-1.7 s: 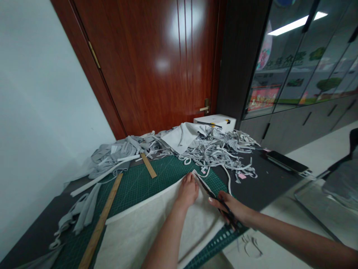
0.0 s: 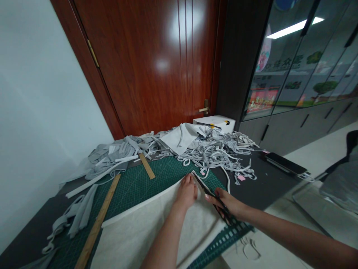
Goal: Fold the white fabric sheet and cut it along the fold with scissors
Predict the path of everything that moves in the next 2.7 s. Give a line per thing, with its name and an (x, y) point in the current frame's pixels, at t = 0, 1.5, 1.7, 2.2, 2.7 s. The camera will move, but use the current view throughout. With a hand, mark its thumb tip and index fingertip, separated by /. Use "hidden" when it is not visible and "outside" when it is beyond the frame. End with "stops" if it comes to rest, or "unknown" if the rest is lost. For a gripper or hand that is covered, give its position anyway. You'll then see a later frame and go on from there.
black scissors: (215, 198) (213, 195) (214, 196) (215, 196) (231, 194)
right hand: (204, 196)/(214, 199) (202, 196)/(211, 195) (202, 197)/(212, 195) (204, 194)/(214, 194) (218, 191)/(228, 191)

